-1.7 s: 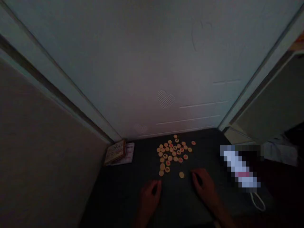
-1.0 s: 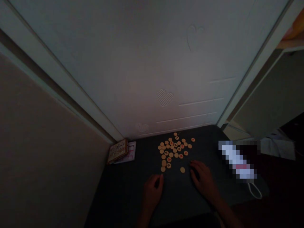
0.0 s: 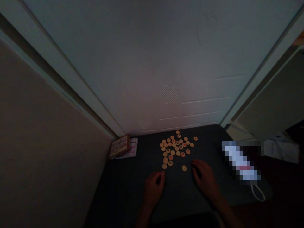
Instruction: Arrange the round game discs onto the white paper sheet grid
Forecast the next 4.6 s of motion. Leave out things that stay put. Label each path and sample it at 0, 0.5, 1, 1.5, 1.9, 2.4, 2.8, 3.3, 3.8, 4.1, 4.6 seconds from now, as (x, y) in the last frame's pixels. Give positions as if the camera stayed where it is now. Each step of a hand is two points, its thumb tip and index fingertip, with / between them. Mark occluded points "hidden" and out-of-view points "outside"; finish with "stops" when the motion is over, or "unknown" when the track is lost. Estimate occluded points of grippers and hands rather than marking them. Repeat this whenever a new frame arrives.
wooden disc with red character: (184, 168) (184, 168) (184, 168) (184, 168) (184, 168) (184, 168) (182, 168) (180, 165) stops
left hand: (164, 174)/(165, 178) (164, 173)/(165, 178) (164, 173)/(165, 177) (164, 174)/(165, 176) (165, 169)/(164, 166) (166, 164)/(166, 161) (166, 164)/(166, 161) (166, 165)/(165, 160) (166, 164)/(165, 161) (164, 156)/(163, 152) (182, 137)/(184, 133)
right hand: (194, 171)/(192, 164) (194, 171)/(192, 164) (193, 171)/(190, 161) (192, 171)/(190, 161) (192, 172)/(190, 161) (190, 172)/(188, 164) (182, 170)/(179, 166) (180, 168)/(177, 165) (181, 164)/(180, 159) (191, 143)/(191, 137) (191, 144)/(187, 139)

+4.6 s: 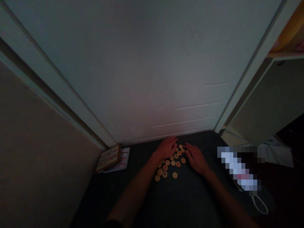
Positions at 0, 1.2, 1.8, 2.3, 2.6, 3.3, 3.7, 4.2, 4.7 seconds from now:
wooden disc with red character: hidden (160, 172) (160, 172) (160, 172) (162, 164) (168, 158) (176, 153) (185, 149) (185, 149)
left hand: (177, 145)/(179, 140) (149, 161)/(153, 155) (148, 163)/(151, 158) (157, 183)/(159, 176) (161, 167)/(161, 163) (168, 159)/(168, 160) (162, 160)/(164, 160) (151, 162)/(152, 158) (150, 162)/(152, 161)
right hand: (187, 152)/(183, 146) (187, 152)/(183, 150) (188, 163)/(186, 162) (188, 161)/(187, 160) (181, 158)/(179, 157) (171, 165)/(168, 159) (177, 154)/(176, 153) (186, 148)/(186, 148) (185, 150)/(185, 148)

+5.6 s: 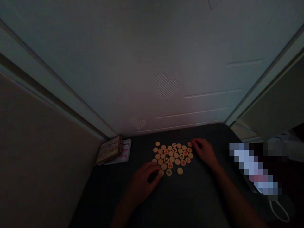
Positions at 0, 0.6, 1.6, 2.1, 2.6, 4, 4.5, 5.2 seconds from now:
wooden disc with red character: (161, 174) (161, 173) (154, 163) (157, 167) (161, 168) (160, 172) stops
left hand: (160, 175)/(162, 170) (161, 177)/(162, 170) (153, 164)/(154, 162) (158, 168)/(158, 166) (161, 172)/(162, 167) (161, 175)/(162, 169) (161, 176)/(161, 170) (153, 166)/(153, 158)
right hand: (193, 142)/(192, 142) (193, 143)/(191, 142) (193, 143)/(192, 143) (193, 143)/(192, 143) (193, 143)/(192, 143) (192, 143)/(191, 143) (197, 162)/(193, 156) (195, 164)/(190, 157)

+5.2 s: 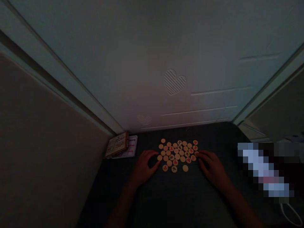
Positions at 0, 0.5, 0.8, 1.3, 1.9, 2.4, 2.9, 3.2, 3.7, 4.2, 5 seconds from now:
wooden disc with black character: (197, 154) (197, 155) (198, 156) (201, 154) (202, 154) (201, 155) (203, 154) (203, 153) (203, 153) (203, 154) (199, 155)
left hand: (158, 162)/(158, 154) (159, 162)/(159, 154) (158, 162)/(159, 154) (158, 161)/(159, 154) (158, 161)/(160, 155) (158, 161)/(160, 155) (158, 161)/(159, 155) (159, 161)/(160, 157) (189, 175)/(192, 171) (188, 182)/(193, 180) (189, 190)/(193, 187)
right hand: (200, 162)/(196, 155) (199, 161)/(196, 156) (200, 161)/(197, 156) (203, 158)/(200, 155) (204, 160)/(199, 156) (203, 159)/(199, 154) (204, 158)/(202, 153) (204, 158)/(201, 151) (204, 158)/(201, 151) (203, 157)/(201, 154) (199, 157)/(197, 152)

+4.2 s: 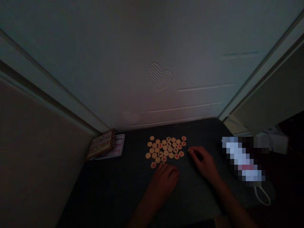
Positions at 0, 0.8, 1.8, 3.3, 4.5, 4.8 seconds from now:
left hand: (176, 178)/(181, 176) (177, 185)/(181, 182) (174, 181)/(177, 178) (172, 177)/(173, 171) stops
right hand: (191, 153)/(189, 149) (187, 153)/(186, 148) (192, 155)/(188, 153) (178, 178)/(175, 174) stops

